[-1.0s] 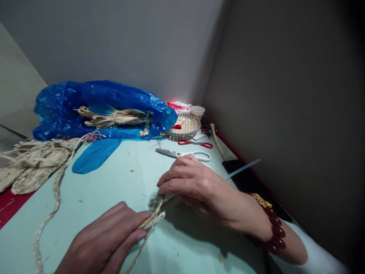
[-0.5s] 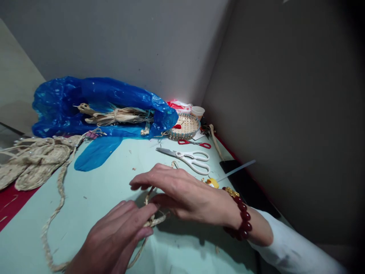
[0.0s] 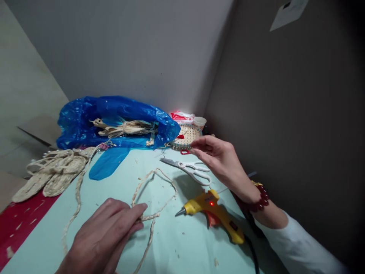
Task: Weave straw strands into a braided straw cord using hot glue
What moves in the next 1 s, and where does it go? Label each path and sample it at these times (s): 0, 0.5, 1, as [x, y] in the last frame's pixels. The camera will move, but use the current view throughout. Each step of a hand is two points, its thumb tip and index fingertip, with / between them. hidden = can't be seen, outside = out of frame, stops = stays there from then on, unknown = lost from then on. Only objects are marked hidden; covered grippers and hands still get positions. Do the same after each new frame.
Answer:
woven straw sole with trailing braided cord: [144, 218] [156, 198] [157, 197]
left hand: [135, 223]/[147, 208] [137, 232]/[152, 189] [150, 205]/[155, 191]
right hand: [189, 153]/[188, 150] [175, 188]/[168, 185] [165, 184]/[170, 193]

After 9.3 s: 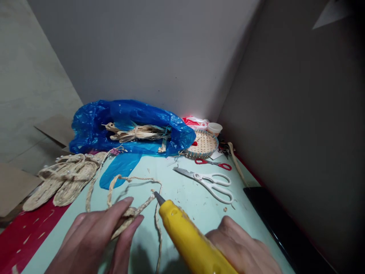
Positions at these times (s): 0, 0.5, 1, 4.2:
woven straw sole with trailing braided cord: hidden hidden [116, 227] [159, 239]
yellow hot glue gun: hidden [239, 198] [233, 226] [241, 257]

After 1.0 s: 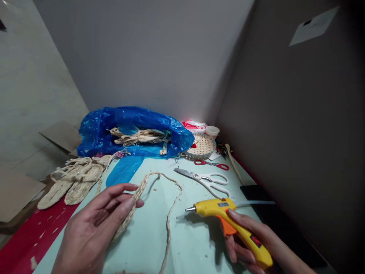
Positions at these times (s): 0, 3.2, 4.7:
woven straw sole with trailing braided cord: [127, 216] [163, 227] [167, 214]
yellow hot glue gun: [228, 217] [233, 241] [233, 241]
left hand: [132, 194]/[131, 188] [163, 211]/[161, 222] [138, 192]/[129, 196]
right hand: [222, 209]/[230, 256] [195, 218]/[187, 220] [197, 205]/[191, 205]

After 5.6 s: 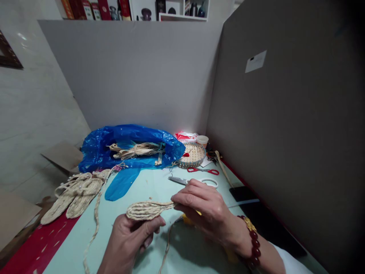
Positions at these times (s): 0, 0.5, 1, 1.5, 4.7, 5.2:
woven straw sole with trailing braided cord: [148, 210] [153, 203] [150, 217] [154, 223] [159, 223] [163, 230]
left hand: [165, 214]/[161, 227] [111, 188]/[110, 184] [142, 203]/[150, 213] [158, 216]/[157, 223] [155, 234]/[161, 232] [159, 237]/[173, 236]
right hand: [178, 203]/[172, 205] [180, 198]/[177, 197] [179, 210]/[171, 211] [173, 214]/[169, 223] [170, 229]/[167, 231] [166, 230]/[164, 226]

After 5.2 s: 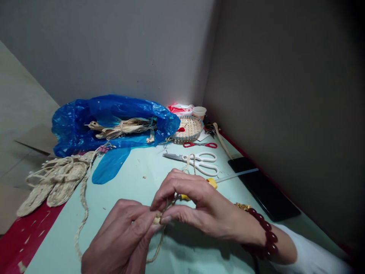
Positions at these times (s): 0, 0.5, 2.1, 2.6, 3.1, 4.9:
woven straw sole with trailing braided cord: [157, 218] [150, 225] hidden [78, 204] [69, 201] [83, 200]
white-handled scissors: [190, 160] [190, 160] [190, 160] [188, 160] [193, 161] [177, 203]
left hand: [154, 222]/[170, 220] [141, 227]/[148, 214] unknown
right hand: [158, 223]/[156, 217] [157, 243]/[150, 225] [187, 194]/[174, 187] [208, 170]/[201, 167] [211, 163]/[207, 160] [196, 208]/[181, 183]

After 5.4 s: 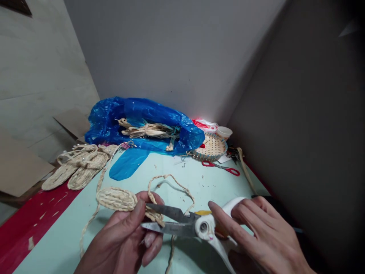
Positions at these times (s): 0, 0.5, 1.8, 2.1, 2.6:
woven straw sole with trailing braided cord: [121, 200] [124, 199] [141, 210] [145, 215] [192, 179]
white-handled scissors: [204, 227] [204, 229] [222, 186] [237, 194] [237, 194]
right hand: [233, 226]/[211, 207] [233, 230]/[210, 208] [232, 192]/[222, 182] outside/[176, 245] [225, 173]/[223, 177]

